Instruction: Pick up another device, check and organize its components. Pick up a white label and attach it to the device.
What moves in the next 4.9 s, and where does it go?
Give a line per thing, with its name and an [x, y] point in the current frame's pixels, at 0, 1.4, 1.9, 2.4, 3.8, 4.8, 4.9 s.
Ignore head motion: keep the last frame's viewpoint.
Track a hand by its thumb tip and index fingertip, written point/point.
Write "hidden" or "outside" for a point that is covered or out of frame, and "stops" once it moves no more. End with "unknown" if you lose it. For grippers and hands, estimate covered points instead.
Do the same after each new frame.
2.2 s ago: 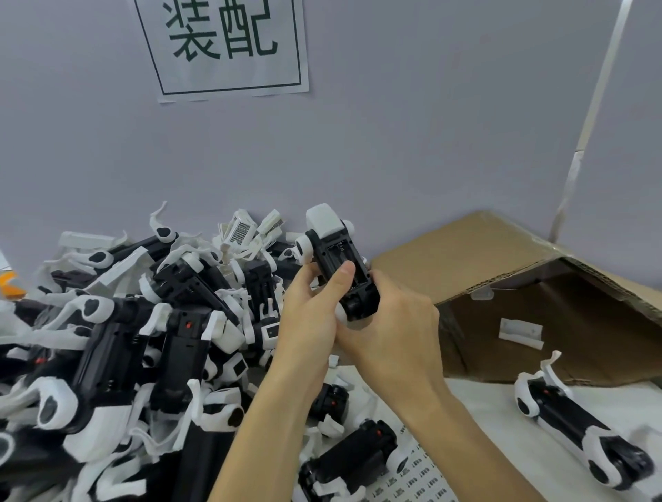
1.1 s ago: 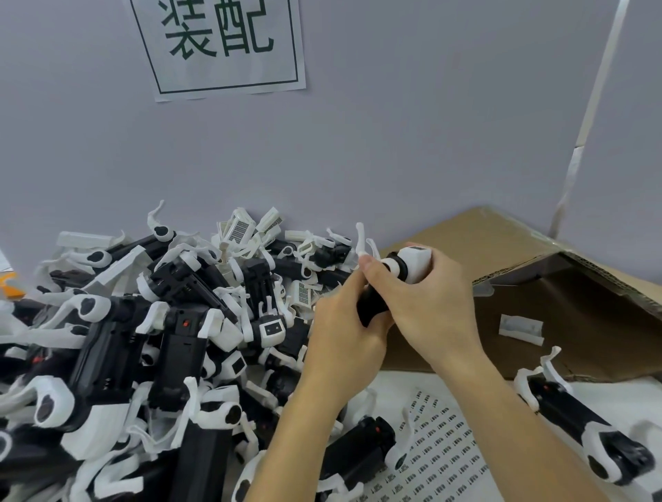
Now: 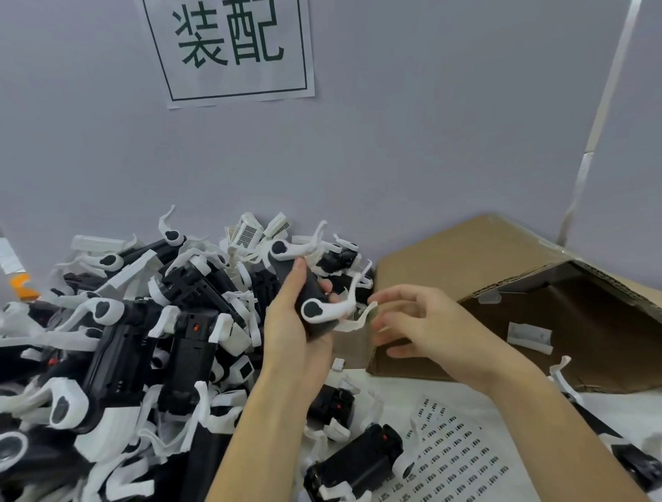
black and white toy robot dog: [305, 290] [329, 286] [329, 285] [319, 281] [293, 290] [322, 293] [336, 293]
left hand: [307, 263]/[324, 260] [314, 278]/[337, 273] [313, 278]/[337, 273] [308, 270]/[329, 268] [283, 270]/[298, 284] [310, 270]/[321, 274] [327, 272]/[334, 275]
right hand: [383, 311]/[366, 303] [347, 309]/[341, 302] [348, 315]/[340, 303] [359, 322]/[343, 292] [338, 306]/[342, 312] [394, 277]/[387, 285] [400, 273]/[387, 281]

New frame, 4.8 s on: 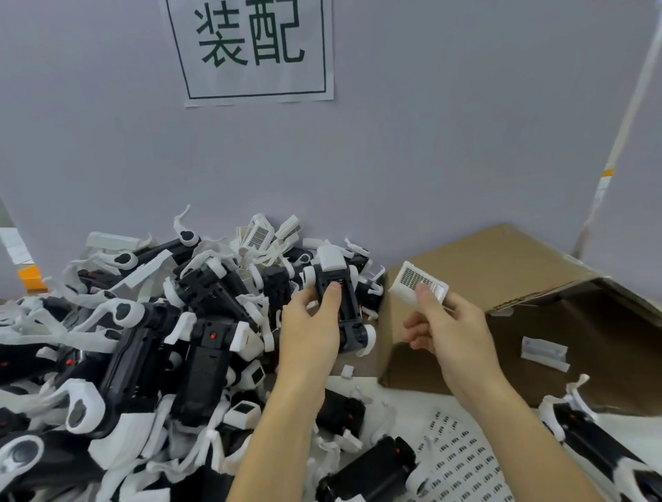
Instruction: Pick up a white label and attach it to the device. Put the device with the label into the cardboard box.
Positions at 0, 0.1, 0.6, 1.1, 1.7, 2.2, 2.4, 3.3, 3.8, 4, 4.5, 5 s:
black and white toy robot dog: [339, 300] [355, 301] [366, 304] [378, 310] [385, 311] [369, 309] [378, 308] [384, 305] [386, 299] [385, 299] [386, 307] [410, 298]
white label cover with black grid: [419, 285] [418, 286] [401, 299] [402, 307] [395, 306] [370, 309] [377, 309] [382, 307] [383, 295] [381, 294] [385, 310] [419, 294]
left hand: [328, 276]/[339, 281] [346, 279]/[353, 283] [361, 283]/[364, 279] [373, 294]/[379, 289] [375, 289]/[385, 278] [356, 285]/[374, 287] [360, 285]/[382, 290] [370, 290]/[390, 290] [384, 305]/[391, 287] [385, 305]/[392, 285] [381, 292]/[392, 288] [368, 287]/[390, 280]
right hand: [412, 287]/[404, 294] [420, 283]/[405, 291] [398, 290]/[387, 299] [404, 303]/[395, 265] [391, 299]/[400, 291] [375, 303]/[375, 293] [388, 284]/[371, 304] [392, 283]/[366, 296] [390, 295]/[370, 287] [386, 291]/[370, 287] [395, 281]/[376, 309] [400, 290]/[402, 293]

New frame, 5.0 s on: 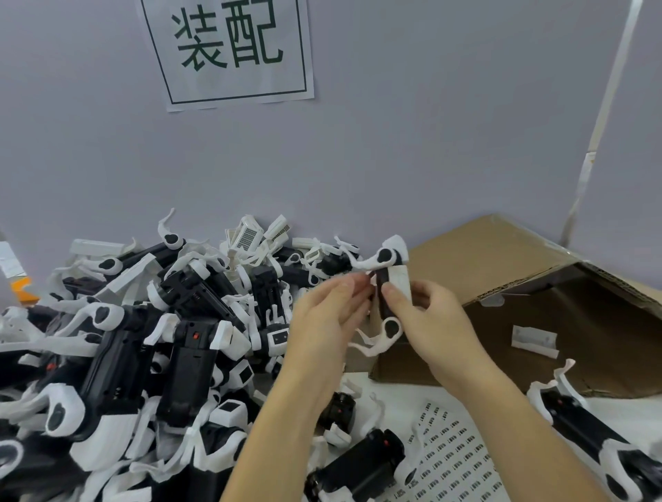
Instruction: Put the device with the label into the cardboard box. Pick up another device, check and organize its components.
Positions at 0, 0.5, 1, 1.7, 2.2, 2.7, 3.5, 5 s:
black and white toy robot dog: [389, 291] [380, 295] [377, 293] [392, 265] [620, 247] hidden hidden hidden
black and white toy robot dog: [335, 264] [335, 264] [335, 264] [335, 264] [335, 264] [335, 264] [349, 249] [321, 272]
left hand: [350, 282]/[370, 274] [361, 284]/[366, 280] [377, 316]/[371, 280] [310, 274]/[318, 270] [308, 291]/[324, 278] [302, 307]/[320, 291] [300, 306]/[316, 292] [327, 260]/[338, 271]
right hand: [382, 284]/[385, 287] [396, 288]/[369, 292] [390, 309]/[365, 280] [382, 272]/[382, 276] [447, 253]/[438, 238] [341, 296]/[331, 291] [331, 251]/[356, 243] [310, 318]/[341, 306]

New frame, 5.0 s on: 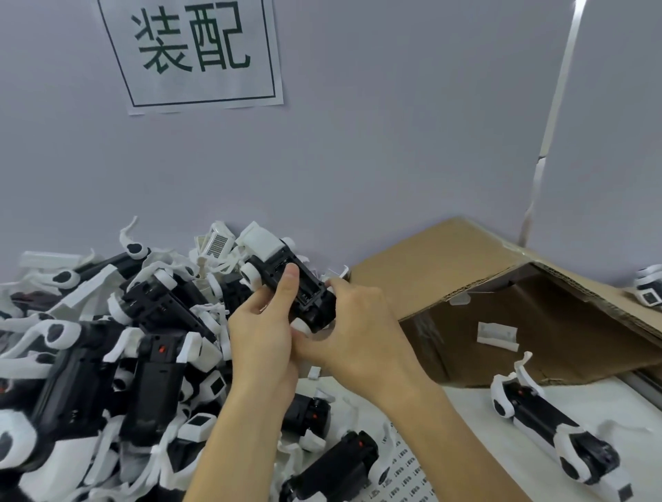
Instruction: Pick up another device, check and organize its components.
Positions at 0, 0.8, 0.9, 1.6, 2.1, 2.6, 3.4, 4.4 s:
black and white toy robot dog: [292, 279] [344, 293] [347, 292] [325, 285] [298, 290] [287, 300] [272, 296] [280, 296]
left hand: [298, 267]/[309, 277] [352, 317]/[367, 306] [356, 316]/[370, 299] [333, 301]/[336, 284] [295, 284]/[312, 275] [270, 276]/[305, 281] [267, 274]/[291, 275] [275, 276]/[291, 271]
right hand: [281, 326]/[313, 312] [315, 277]/[348, 272] [317, 274]/[350, 267] [309, 273]/[329, 261] [326, 276]/[339, 248] [346, 292]/[324, 302] [284, 318]/[276, 290] [291, 322]/[280, 288]

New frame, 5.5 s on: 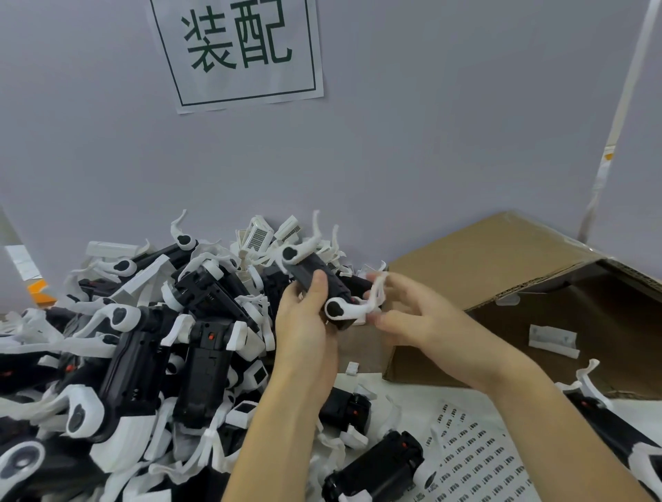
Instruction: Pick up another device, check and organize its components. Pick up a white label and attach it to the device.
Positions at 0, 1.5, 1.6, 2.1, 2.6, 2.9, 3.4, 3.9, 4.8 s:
black and white toy robot dog: [323, 284] [300, 290] [300, 289] [302, 288] [307, 285] [343, 281] [379, 293] [391, 297] [375, 285]
white label cover with black grid: hidden hidden hidden hidden hidden [410, 277] [435, 283] [402, 292] [375, 289]
left hand: [321, 275]/[336, 271] [318, 277]/[318, 292] [319, 278]/[318, 292] [323, 281]/[320, 291] [327, 280]/[320, 286] [370, 283]/[344, 269] [411, 304]/[388, 278] [405, 306]/[403, 276] [359, 263]/[378, 264]
right hand: [366, 315]/[351, 279] [358, 312]/[350, 310] [349, 324]/[353, 319] [349, 318]/[352, 308] [345, 303]/[357, 312] [409, 259]/[403, 284] [440, 262]/[422, 263] [404, 270]/[399, 272] [383, 262]/[361, 275]

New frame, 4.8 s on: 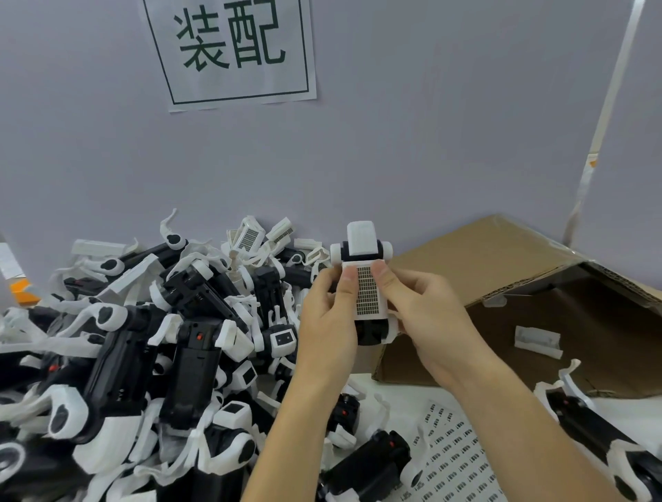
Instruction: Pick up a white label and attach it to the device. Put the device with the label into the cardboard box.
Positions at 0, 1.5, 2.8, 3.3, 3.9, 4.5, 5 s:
black and white toy robot dog: [365, 286] [370, 279] [347, 275] [353, 277] [453, 229] hidden hidden
white label cover with black grid: [365, 290] [369, 278] [352, 274] [357, 273] hidden hidden hidden
left hand: [349, 264]/[368, 265] [361, 279]/[380, 263] [358, 270]/[339, 274] [349, 273]/[338, 275] [302, 285]/[319, 266] [289, 294]/[306, 279] [284, 294]/[302, 279]
right hand: [373, 263]/[351, 276] [370, 276]/[363, 261] [360, 278]/[356, 278] [340, 310]/[347, 281] [455, 231]/[433, 232] [377, 320]/[358, 320] [351, 350]/[333, 350]

